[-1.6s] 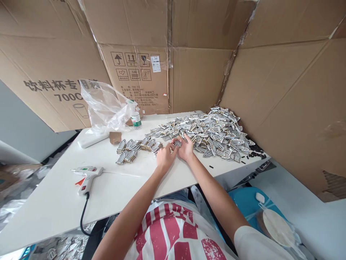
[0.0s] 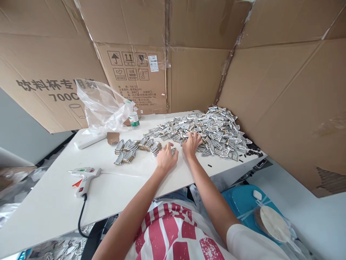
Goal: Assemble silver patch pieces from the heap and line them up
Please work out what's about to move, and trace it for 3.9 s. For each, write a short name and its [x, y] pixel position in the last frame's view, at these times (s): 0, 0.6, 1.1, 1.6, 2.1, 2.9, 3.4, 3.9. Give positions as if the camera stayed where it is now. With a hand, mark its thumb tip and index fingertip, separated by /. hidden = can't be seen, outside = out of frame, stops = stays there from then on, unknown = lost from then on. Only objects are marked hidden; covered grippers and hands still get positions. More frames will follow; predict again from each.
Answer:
silver patch piece: hidden hidden [182, 137] [177, 142] stops
left hand: [174, 150]/[172, 146] [174, 144]/[177, 144] [176, 143]/[174, 153] [178, 146]/[180, 154] [178, 144]/[180, 152] [178, 143]/[179, 152] [178, 145]/[178, 154] [176, 146]/[172, 144]
right hand: [188, 141]/[185, 135] [188, 134]/[185, 132] [180, 136]/[182, 136] [179, 137]/[181, 140] [178, 138]/[179, 140] [177, 139]/[178, 142] [177, 137]/[181, 143] unknown

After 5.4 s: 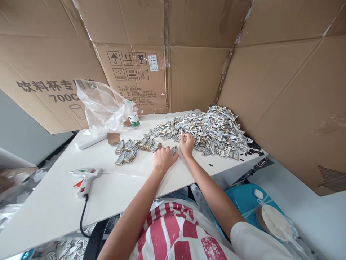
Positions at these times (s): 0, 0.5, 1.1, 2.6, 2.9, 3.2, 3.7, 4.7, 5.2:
silver patch piece: hidden [183, 136] [181, 137] [179, 138] [179, 139] [179, 139] [178, 139] [177, 140] [177, 142]
left hand: [175, 153]/[169, 151] [175, 146]/[177, 142] [178, 143]/[180, 149] [178, 142]/[177, 152] [180, 144]/[178, 151] [179, 145]/[177, 149] [179, 145]/[179, 146] [176, 144]/[177, 144] [175, 144]/[176, 142]
right hand: [184, 136]/[182, 137] [183, 139]/[183, 134] [183, 138]/[183, 133] [181, 134]/[176, 135] [181, 135]/[176, 134] [178, 135]/[176, 131] [179, 137]/[173, 134] [183, 129]/[171, 137] [180, 131]/[169, 140]

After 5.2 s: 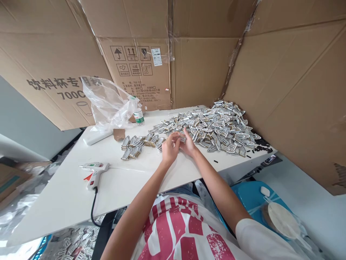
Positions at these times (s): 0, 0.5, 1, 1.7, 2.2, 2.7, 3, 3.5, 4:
silver patch piece: [182, 138] [179, 138] [177, 139] [177, 144] [179, 146] [179, 146] hidden hidden hidden
left hand: [179, 139]/[180, 138] [180, 140]/[176, 136] [178, 138]/[173, 143] [181, 138]/[179, 143] [174, 140]/[177, 139] [175, 138]/[176, 136] [180, 139]/[179, 144] [178, 139]/[180, 141] [183, 141]/[183, 148]
right hand: [184, 126]/[173, 135] [184, 127]/[176, 137] [180, 130]/[180, 133] unknown

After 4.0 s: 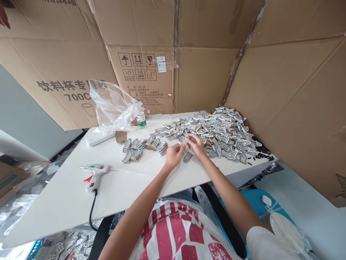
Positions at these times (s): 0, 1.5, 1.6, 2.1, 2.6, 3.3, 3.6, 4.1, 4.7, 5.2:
silver patch piece: [185, 141] [185, 142] [185, 142] [184, 143] [186, 143] [187, 143] [188, 149] [187, 155] stops
left hand: [185, 145]/[185, 152] [183, 146]/[183, 153] [183, 146]/[183, 153] [184, 145]/[184, 153] [186, 144]/[183, 152] [186, 145]/[183, 151] [179, 142]/[179, 145] [179, 143]/[179, 146] [179, 144]/[181, 141] [184, 143]/[183, 147]
right hand: [186, 139]/[185, 135] [187, 143]/[188, 137] [187, 144]/[187, 138] [186, 147]/[184, 140] [187, 143]/[185, 138] [188, 144]/[188, 139] [190, 147]/[191, 144] [187, 153]/[189, 151] [195, 147]/[194, 141] [198, 144]/[197, 142]

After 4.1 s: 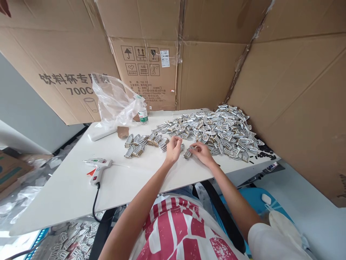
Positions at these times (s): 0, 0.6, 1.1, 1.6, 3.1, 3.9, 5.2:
silver patch piece: hidden [198, 143] [200, 142] [193, 142] [190, 143] [188, 144] [189, 153]
left hand: [181, 139]/[181, 142] [181, 140]/[183, 137] [186, 139]/[185, 143] [188, 140]/[186, 143] [189, 145]/[181, 141] [174, 135]/[179, 140] unknown
right hand: [189, 149]/[190, 148] [197, 144]/[196, 138] [200, 142]/[199, 139] [194, 144]/[197, 143] [192, 146]/[194, 143] [189, 141]/[189, 140] [194, 138]/[194, 135]

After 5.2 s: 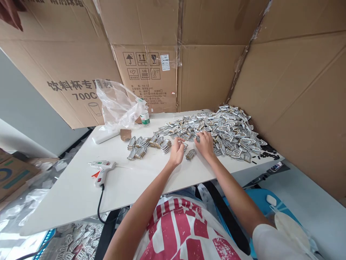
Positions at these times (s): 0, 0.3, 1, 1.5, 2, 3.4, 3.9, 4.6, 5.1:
silver patch piece: [198, 138] [197, 139] [194, 140] [192, 140] [189, 142] [190, 141] [192, 149] [191, 151] [190, 154]
right hand: [196, 139]/[195, 136] [195, 141]/[196, 137] [190, 140]/[191, 140] [196, 137]/[189, 135] [193, 139]/[186, 137] [191, 142]/[189, 140] [193, 147]/[194, 145] [191, 149]/[190, 147] [205, 144]/[204, 142]

